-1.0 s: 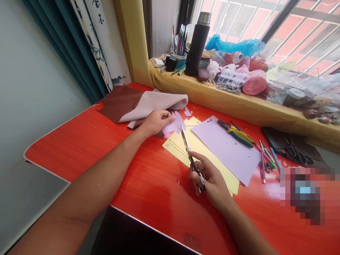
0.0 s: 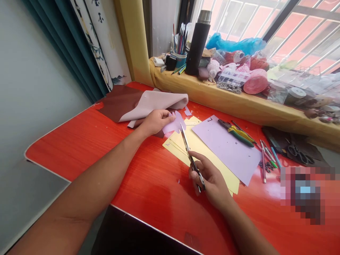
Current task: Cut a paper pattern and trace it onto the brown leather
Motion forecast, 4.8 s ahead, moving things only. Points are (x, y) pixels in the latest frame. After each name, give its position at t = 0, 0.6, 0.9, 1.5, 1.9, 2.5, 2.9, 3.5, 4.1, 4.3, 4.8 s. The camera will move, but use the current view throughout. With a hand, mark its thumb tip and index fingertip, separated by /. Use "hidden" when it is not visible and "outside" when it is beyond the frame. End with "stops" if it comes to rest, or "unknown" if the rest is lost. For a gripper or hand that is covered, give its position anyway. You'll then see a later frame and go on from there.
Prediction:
silver scissors: (191, 157) (190, 157) (190, 157) (190, 157) (194, 154) (205, 152) (203, 154) (210, 153) (225, 149) (226, 149) (215, 151)
small purple paper pattern: (174, 123) (174, 123) (174, 123) (174, 123) (173, 118) (190, 139) (196, 148) (200, 143) (205, 148) (205, 146) (201, 137)
left hand: (178, 117)/(170, 123) (178, 117)/(170, 123) (178, 116)/(170, 123) (178, 117)/(170, 122) (176, 110)/(167, 118) (196, 133)/(190, 131) (205, 141)/(197, 137) (203, 135)/(193, 133) (204, 142)/(195, 146) (202, 141)/(193, 144) (200, 132)/(191, 132)
right hand: (191, 168)/(187, 154) (191, 169)/(187, 154) (190, 168)/(186, 154) (189, 168)/(186, 155) (192, 166)/(190, 152) (200, 156)/(195, 151) (198, 157)/(195, 153) (205, 154)/(203, 157) (222, 147)/(217, 152) (223, 147)/(218, 151) (212, 150)/(206, 151)

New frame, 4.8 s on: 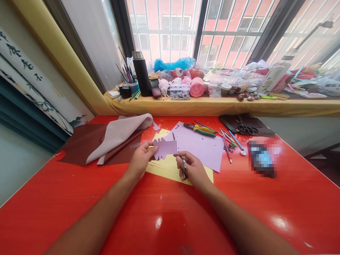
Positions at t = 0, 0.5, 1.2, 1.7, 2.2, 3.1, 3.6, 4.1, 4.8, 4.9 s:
silver scissors: (180, 156) (186, 151) (183, 152) (183, 153) (175, 159) (164, 162) stops
small purple paper pattern: (165, 148) (175, 161) (170, 152) (172, 160) (159, 161) (147, 150) (147, 151) (149, 151) stops
left hand: (161, 145)/(158, 146) (172, 159)/(167, 160) (166, 149)/(162, 151) (170, 165)/(173, 156) (164, 149)/(161, 154) (148, 137)/(146, 143) (149, 137)/(146, 144) (150, 138)/(148, 145) stops
right hand: (175, 157)/(174, 158) (180, 151)/(181, 155) (178, 154)/(180, 159) (178, 155)/(179, 159) (170, 164)/(170, 165) (165, 174)/(163, 161) stops

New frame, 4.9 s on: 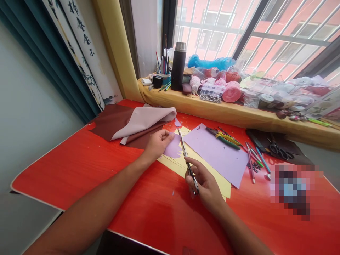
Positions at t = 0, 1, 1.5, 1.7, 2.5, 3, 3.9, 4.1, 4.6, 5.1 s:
silver scissors: (186, 161) (187, 161) (186, 161) (186, 162) (188, 161) (198, 159) (206, 158) (203, 159) (191, 160) (186, 163)
small purple paper pattern: (173, 146) (173, 146) (172, 145) (171, 144) (171, 144) (176, 152) (189, 160) (189, 154) (172, 131) (167, 129)
left hand: (177, 134)/(172, 139) (178, 134)/(172, 139) (178, 133)/(172, 139) (177, 133)/(171, 138) (176, 133)/(171, 137) (183, 141)/(179, 146) (192, 166)/(186, 163) (191, 156)/(186, 155) (172, 128)/(167, 131) (167, 125)/(163, 129)
right hand: (186, 174)/(183, 159) (186, 174)/(183, 160) (185, 175)/(183, 161) (185, 175)/(182, 161) (185, 173)/(184, 161) (193, 162)/(190, 156) (201, 157)/(200, 161) (198, 160)/(198, 164) (190, 167)/(186, 159) (187, 173)/(182, 161)

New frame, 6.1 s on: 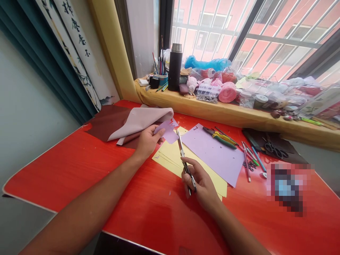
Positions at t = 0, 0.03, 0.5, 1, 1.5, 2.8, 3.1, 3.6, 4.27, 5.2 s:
silver scissors: (184, 161) (184, 162) (184, 162) (184, 162) (184, 162) (190, 160) (193, 159) (201, 157) stops
small purple paper pattern: (168, 131) (168, 131) (168, 132) (169, 131) (168, 132) (169, 133) (181, 142) (189, 155) (186, 166) (188, 168)
left hand: (167, 128)/(164, 133) (167, 128)/(164, 133) (167, 129)/(164, 133) (168, 129)/(165, 133) (168, 129)/(165, 133) (171, 130)/(167, 133) (181, 142)/(176, 140) (190, 158)/(184, 157) (191, 161)/(187, 165) (190, 162)/(183, 168)
right hand: (184, 172)/(180, 160) (184, 172)/(180, 160) (183, 171)/(180, 160) (183, 172)/(180, 161) (183, 172)/(180, 160) (186, 164)/(184, 159) (190, 160)/(186, 157) (195, 158)/(194, 162) stops

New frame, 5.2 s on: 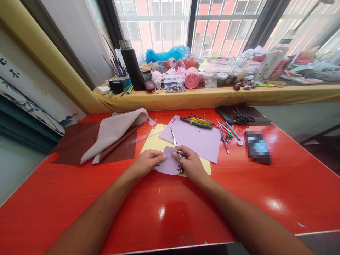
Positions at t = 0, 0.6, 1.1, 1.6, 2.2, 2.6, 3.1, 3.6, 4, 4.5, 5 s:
silver scissors: (177, 150) (177, 150) (177, 151) (173, 154) (174, 152) (175, 151) (167, 155) (161, 157) (160, 158) stops
small purple paper pattern: (168, 162) (168, 162) (168, 162) (163, 160) (158, 161) (162, 158) (143, 139) (137, 136) stops
left hand: (169, 156)/(166, 164) (169, 155)/(165, 164) (168, 155)/(164, 163) (169, 153)/(163, 154) (163, 156)/(159, 157) (165, 157)/(159, 156) (145, 134)/(142, 136) (138, 132)/(137, 134) stops
right hand: (171, 152)/(174, 155) (170, 152)/(174, 156) (170, 153)/(173, 156) (167, 159)/(170, 162) (169, 155)/(169, 157) (170, 153)/(173, 157) (164, 162)/(164, 163) (162, 166)/(160, 158) (161, 169)/(158, 160) stops

